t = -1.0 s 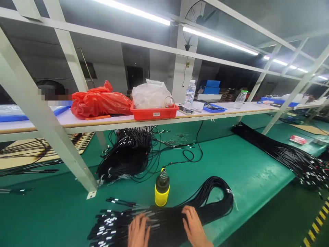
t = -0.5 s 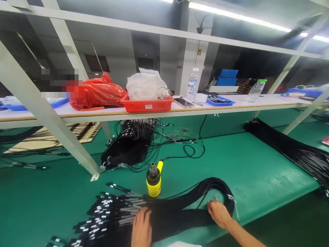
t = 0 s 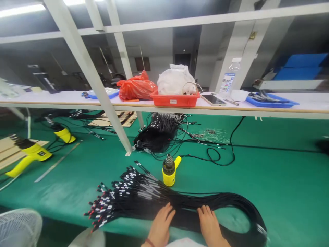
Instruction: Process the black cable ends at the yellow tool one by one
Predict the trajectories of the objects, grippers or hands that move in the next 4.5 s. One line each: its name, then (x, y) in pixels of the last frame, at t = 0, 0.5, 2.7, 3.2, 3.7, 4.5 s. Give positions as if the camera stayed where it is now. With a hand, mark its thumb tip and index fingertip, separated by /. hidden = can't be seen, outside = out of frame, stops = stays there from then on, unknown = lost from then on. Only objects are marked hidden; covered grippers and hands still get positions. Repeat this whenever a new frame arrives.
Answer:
bundle of black cables: (172, 208) (176, 211) (151, 210) (153, 206) (160, 198) (161, 195)
left hand: (162, 231)/(175, 211) (174, 234)/(179, 217) (123, 200)/(132, 180) (151, 204)/(155, 191) (158, 196)/(156, 177) (154, 185)/(156, 185)
right hand: (207, 218)/(198, 208) (212, 212)/(204, 212) unknown

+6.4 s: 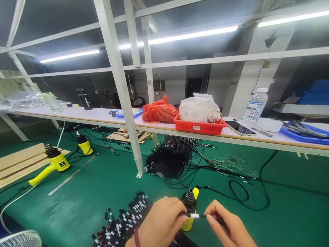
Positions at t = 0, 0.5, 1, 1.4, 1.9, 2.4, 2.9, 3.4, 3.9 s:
black cable with white sleeve: (195, 215) (192, 192) (190, 188) stops
left hand: (186, 215)/(185, 219) (185, 194)/(180, 200) (182, 181)/(179, 193) (182, 184)/(181, 191) (183, 183)/(182, 191) (183, 184)/(182, 190) (181, 180)/(180, 195) (181, 181)/(181, 191) (182, 184)/(183, 190)
right hand: (206, 217)/(211, 228) (197, 192)/(206, 201) (196, 187)/(203, 195) (196, 187)/(202, 194) (197, 187)/(199, 197) (197, 187)/(198, 194) (197, 187)/(199, 198) (196, 188)/(197, 196) (197, 187)/(198, 196)

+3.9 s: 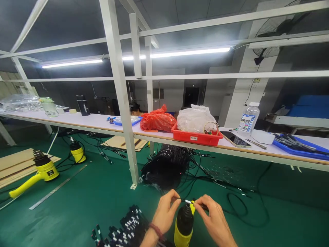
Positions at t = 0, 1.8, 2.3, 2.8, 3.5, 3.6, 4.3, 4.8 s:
black cable with white sleeve: (188, 201) (215, 198) stops
black cable with white sleeve: hidden hidden (144, 218) (187, 221) (192, 205) (191, 204) stops
left hand: (180, 198)/(180, 204) (154, 242)/(158, 230) (140, 229)/(141, 231) (189, 222)/(186, 232) (182, 200)/(179, 211) (180, 198)/(179, 210) (180, 201)/(181, 205) (181, 197)/(181, 209)

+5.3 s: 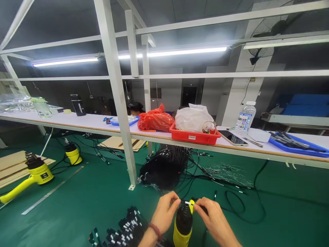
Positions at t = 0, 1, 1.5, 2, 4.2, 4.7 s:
black cable with white sleeve: (188, 202) (187, 203) (187, 203) (190, 200) (210, 196) (210, 196)
black cable with white sleeve: hidden hidden hidden hidden (185, 225) (190, 209)
left hand: (179, 199)/(179, 206) (178, 194)/(176, 210) (179, 197)/(178, 204) (178, 195)/(178, 200) (185, 227)/(182, 235) (183, 204)/(176, 215)
right hand: (195, 203)/(195, 214) (193, 202)/(193, 213) (193, 203)/(194, 213) (198, 199)/(198, 206) unknown

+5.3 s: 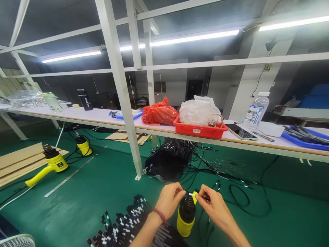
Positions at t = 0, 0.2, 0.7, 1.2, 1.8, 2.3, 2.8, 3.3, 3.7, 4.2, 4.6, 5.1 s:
black cable with white sleeve: (192, 194) (192, 193) (191, 194) (191, 195) (191, 196) (191, 196) (193, 196) (203, 194) stops
black cable with white sleeve: hidden hidden hidden hidden hidden hidden hidden hidden hidden hidden (140, 205) (194, 212)
left hand: (184, 190)/(183, 198) (184, 192)/(183, 195) (184, 190)/(183, 198) (183, 186)/(181, 199) (182, 186)/(181, 201) (182, 183)/(177, 202) (182, 186)/(180, 201) (168, 193)/(173, 188) (148, 230)/(154, 221) (147, 224)/(151, 222) (139, 207)/(138, 212) (194, 211)/(192, 217)
right hand: (196, 193)/(202, 202) (197, 193)/(198, 202) (198, 194)/(197, 201) (197, 194)/(197, 203) (198, 193)/(198, 204) (197, 192)/(199, 208) (198, 193)/(201, 206) (221, 195)/(222, 192) (226, 223)/(226, 220) (225, 220)/(222, 218) (230, 213)/(226, 209) (201, 214)/(200, 222)

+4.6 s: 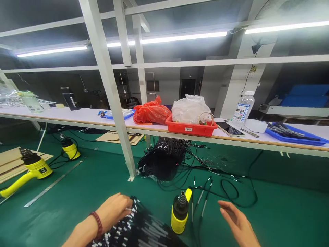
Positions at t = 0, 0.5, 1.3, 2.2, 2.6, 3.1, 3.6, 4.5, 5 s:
black cable with white sleeve: (131, 208) (184, 210) (184, 194) stops
left hand: (130, 210)/(129, 216) (185, 209)/(183, 216) (175, 189)/(172, 199) (174, 190)/(174, 193) (175, 187)/(173, 197) (175, 187)/(173, 199) (176, 187)/(173, 202) (176, 188)/(173, 202) (176, 186)/(173, 199)
right hand: (220, 208)/(216, 204) (191, 212)/(191, 220) (188, 192)/(194, 201) (190, 193)/(189, 201) (189, 194)/(188, 201) (189, 193)/(189, 201) (190, 194)/(189, 203) (190, 195)/(190, 204) (191, 192)/(192, 204)

